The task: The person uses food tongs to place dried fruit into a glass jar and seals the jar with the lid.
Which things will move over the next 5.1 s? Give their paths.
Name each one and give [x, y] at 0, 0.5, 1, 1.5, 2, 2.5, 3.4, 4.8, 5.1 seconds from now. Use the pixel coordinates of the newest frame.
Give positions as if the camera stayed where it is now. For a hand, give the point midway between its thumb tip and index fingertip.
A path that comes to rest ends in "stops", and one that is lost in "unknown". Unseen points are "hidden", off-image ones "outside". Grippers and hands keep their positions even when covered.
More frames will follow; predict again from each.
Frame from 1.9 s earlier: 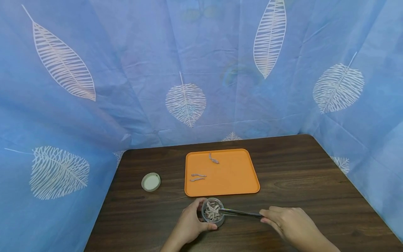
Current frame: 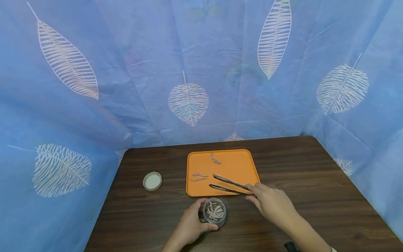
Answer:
metal food tongs: [236, 188] [228, 185] [223, 183] [221, 183] [223, 183] [232, 187] [242, 203] [244, 209] [240, 205]
dried fruit strip: [199, 179] [199, 179] [199, 179] [199, 179] [199, 178] [206, 179] [211, 196] hidden hidden
right hand: [251, 194] [241, 189] [236, 188] [235, 189] [236, 188] [247, 194] [258, 211] [258, 214] [254, 210]

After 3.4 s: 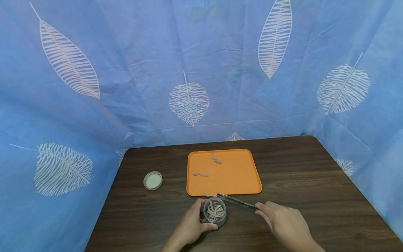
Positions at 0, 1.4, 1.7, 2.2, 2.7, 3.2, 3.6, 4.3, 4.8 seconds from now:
metal food tongs: [242, 203] [244, 209] [240, 204] [236, 195] [231, 183] [228, 178] [225, 177] stops
right hand: [258, 210] [258, 214] [255, 209] [251, 200] [245, 188] [241, 183] [237, 183] [236, 185] [238, 186]

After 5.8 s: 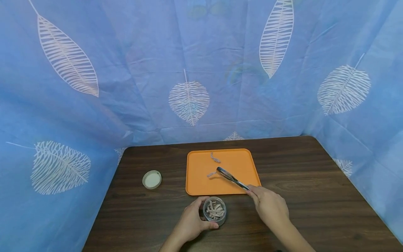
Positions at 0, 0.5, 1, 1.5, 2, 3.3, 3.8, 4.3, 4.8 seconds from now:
metal food tongs: [237, 183] [243, 190] [253, 200] [247, 213] [242, 215] [237, 177] [236, 171] [235, 168] [233, 169]
dried fruit strip: [213, 174] [216, 182] [222, 191] [217, 203] [214, 207] hidden hidden hidden hidden
right hand: [252, 191] [261, 200] [272, 211] [265, 221] [257, 220] [250, 185] [249, 179] [247, 176] [244, 175]

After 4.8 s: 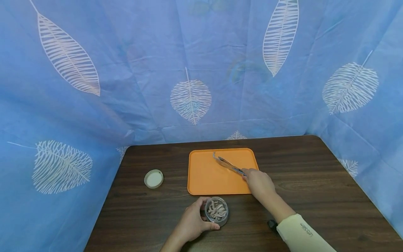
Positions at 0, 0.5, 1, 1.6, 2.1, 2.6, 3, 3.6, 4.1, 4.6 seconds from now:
metal food tongs: [236, 169] [235, 169] [237, 170] [238, 177] [244, 189] [252, 201] [255, 210] [252, 211] [245, 209] [241, 208]
curved dried fruit strip: [217, 158] [215, 159] [214, 158] [211, 164] [215, 177] [221, 189] [221, 201] [219, 203] [216, 204] hidden
right hand: [247, 175] [248, 176] [250, 178] [253, 185] [262, 199] [271, 212] [276, 221] [271, 220] [263, 218] [259, 216]

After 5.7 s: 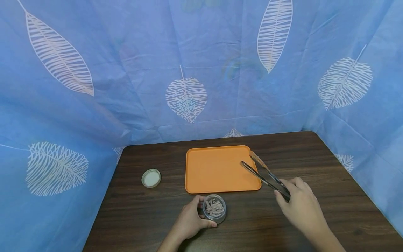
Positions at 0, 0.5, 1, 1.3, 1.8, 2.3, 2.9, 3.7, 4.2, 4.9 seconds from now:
metal food tongs: [268, 176] [285, 181] [289, 191] [290, 195] [292, 196] [295, 203] stops
left hand: [218, 213] [217, 213] [217, 213] [217, 213] [217, 213] [217, 213] [217, 213] [212, 212] [179, 196] [156, 181]
right hand: [282, 188] [300, 191] [303, 201] [302, 204] [298, 205] [265, 201] [225, 208] [217, 208] stops

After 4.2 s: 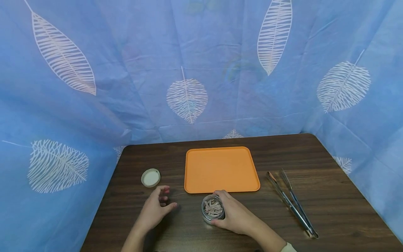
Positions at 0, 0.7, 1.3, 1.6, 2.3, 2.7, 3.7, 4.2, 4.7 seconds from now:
round cream jar lid: [150, 178] [150, 178] [151, 178] [152, 177] [152, 178] [157, 179] [189, 197] [201, 203] [208, 203]
left hand: [178, 196] [156, 181] [156, 176] [156, 176] [156, 178] [161, 179] [193, 198] [208, 199] [218, 201]

